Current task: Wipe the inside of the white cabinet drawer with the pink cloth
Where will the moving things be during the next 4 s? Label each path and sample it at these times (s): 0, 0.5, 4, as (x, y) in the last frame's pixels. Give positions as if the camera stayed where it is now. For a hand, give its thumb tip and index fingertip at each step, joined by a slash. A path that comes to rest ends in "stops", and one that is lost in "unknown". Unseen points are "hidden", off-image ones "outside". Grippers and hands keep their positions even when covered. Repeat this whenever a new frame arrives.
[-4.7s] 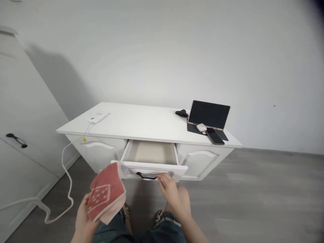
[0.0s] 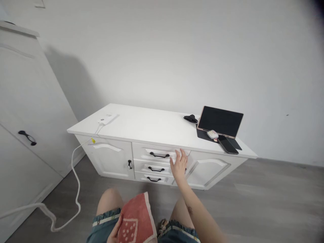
pink cloth: (137, 220) (136, 238) hidden
white drawer with black handle: (156, 168) (156, 168) (158, 179)
left hand: (114, 211)/(123, 204) (122, 206)/(127, 200) unknown
right hand: (173, 157)/(176, 150) (170, 201)/(165, 191) (166, 186)/(170, 184)

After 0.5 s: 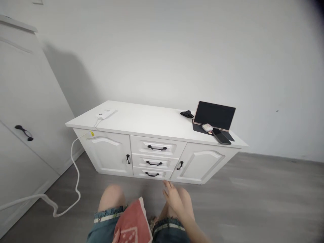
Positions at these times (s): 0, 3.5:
white drawer with black handle: (154, 162) (155, 171)
right hand: (167, 191)/(163, 182) (164, 177)/(167, 175)

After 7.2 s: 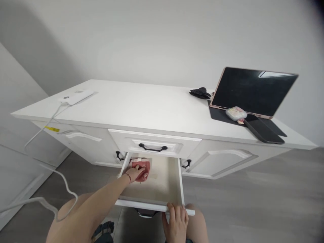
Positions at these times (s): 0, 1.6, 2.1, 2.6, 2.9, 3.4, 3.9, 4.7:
pink cloth: (141, 169) (134, 181) (102, 231) (146, 205) (171, 210) (171, 207) (139, 205) (141, 208)
white drawer with black handle: (151, 190) (149, 195) (147, 190) (148, 182) stops
left hand: (139, 177)/(145, 170) (129, 180)/(129, 177) (106, 226)/(103, 225) (147, 197)/(150, 195) (171, 200)/(174, 200) (173, 200)/(173, 201) (139, 199)/(136, 202) (141, 202)/(139, 204)
right hand: (167, 211)/(167, 205) (173, 214)/(174, 203) (178, 206)/(179, 198) (185, 197)/(180, 188) (185, 194)/(179, 190) stops

